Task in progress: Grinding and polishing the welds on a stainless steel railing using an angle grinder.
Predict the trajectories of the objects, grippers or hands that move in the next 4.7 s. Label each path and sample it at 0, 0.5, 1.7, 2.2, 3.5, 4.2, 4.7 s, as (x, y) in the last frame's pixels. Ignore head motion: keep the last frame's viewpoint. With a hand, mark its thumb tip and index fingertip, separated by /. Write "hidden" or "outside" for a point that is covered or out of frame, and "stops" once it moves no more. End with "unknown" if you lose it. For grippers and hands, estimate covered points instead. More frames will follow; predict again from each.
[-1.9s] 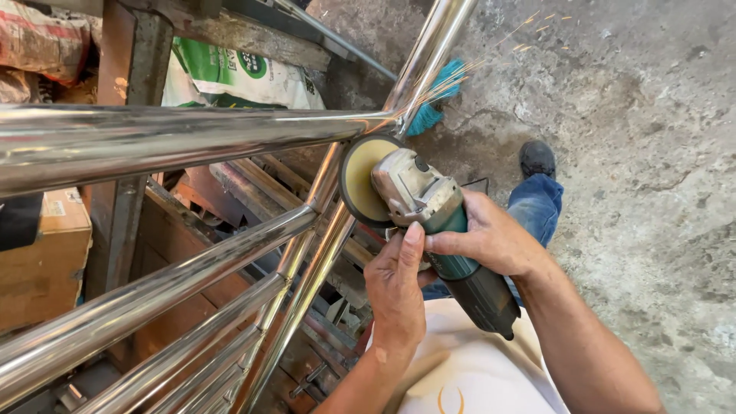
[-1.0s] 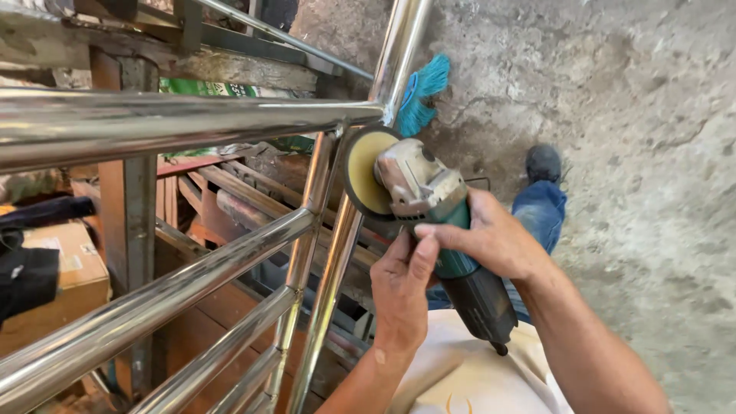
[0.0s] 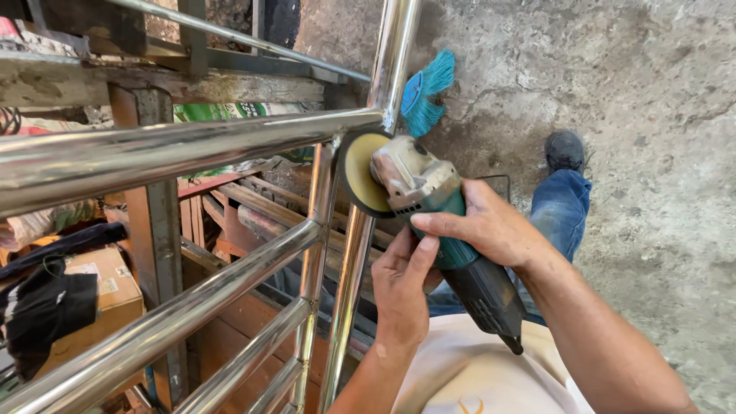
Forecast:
teal angle grinder: (442, 220) (441, 220) (433, 214) (432, 216) (398, 201) (387, 201) (382, 205)
left hand: (429, 244)/(436, 218) (432, 244)/(431, 219) (421, 239)/(415, 209) (411, 242)/(425, 219) (389, 240)/(403, 234) (384, 242)/(399, 235) (374, 243)/(393, 232)
right hand: (428, 225)/(421, 210) (436, 218)/(423, 207) (400, 223)/(412, 212) (408, 226)/(409, 201) (365, 229)/(385, 188) (354, 233)/(376, 192) (356, 236)/(372, 193)

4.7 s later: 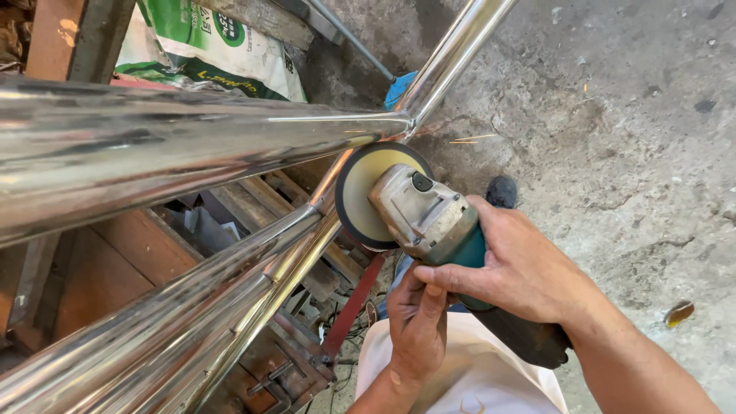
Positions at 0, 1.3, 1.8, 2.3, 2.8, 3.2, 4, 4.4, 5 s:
left hand: (434, 283)/(449, 274) (442, 280)/(454, 269) (448, 280)/(456, 264) (444, 284)/(453, 261) (445, 285)/(454, 261) (447, 284)/(456, 261) (447, 277)/(462, 264) (436, 268)/(458, 261) (439, 269)/(461, 261)
right hand: (429, 277)/(443, 228) (437, 273)/(441, 225) (443, 275)/(436, 231) (437, 280)/(432, 233) (441, 281)/(434, 235) (442, 281)/(435, 237) (445, 274)/(439, 228) (435, 269)/(443, 220) (439, 270)/(443, 221)

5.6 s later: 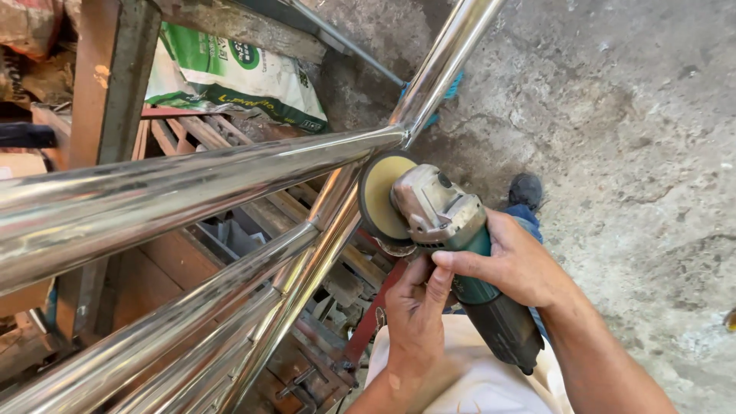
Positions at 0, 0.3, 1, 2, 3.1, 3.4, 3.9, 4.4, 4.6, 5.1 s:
teal angle grinder: (462, 248) (462, 247) (461, 249) (464, 247) (463, 258) (462, 261) (461, 253) (463, 241) (451, 237) (453, 235)
left hand: (446, 271)/(455, 252) (447, 272)/(455, 254) (446, 275)/(453, 253) (466, 273)/(458, 246) (429, 291)/(460, 295) (427, 293)/(457, 303) (453, 285)/(461, 286) (479, 262)/(440, 249) (473, 254)/(438, 240) (472, 253)/(440, 234)
right hand: (446, 262)/(439, 230) (447, 263)/(440, 230) (446, 266)/(438, 229) (465, 243)/(447, 229) (456, 261)/(453, 245) (455, 265)/(452, 248) (478, 245)/(451, 249) (451, 244)/(450, 232) (440, 239)/(436, 227) (441, 237)/(443, 226)

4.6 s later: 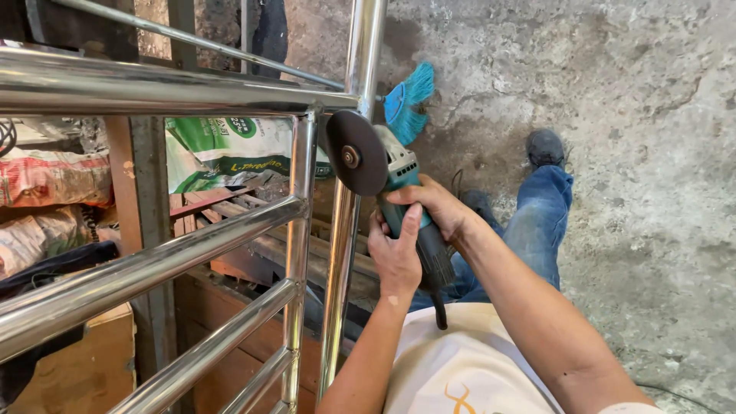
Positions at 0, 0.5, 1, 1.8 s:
right hand: (380, 200)/(384, 195) (373, 195)/(384, 190) (373, 195)/(388, 190) (397, 195)/(385, 188)

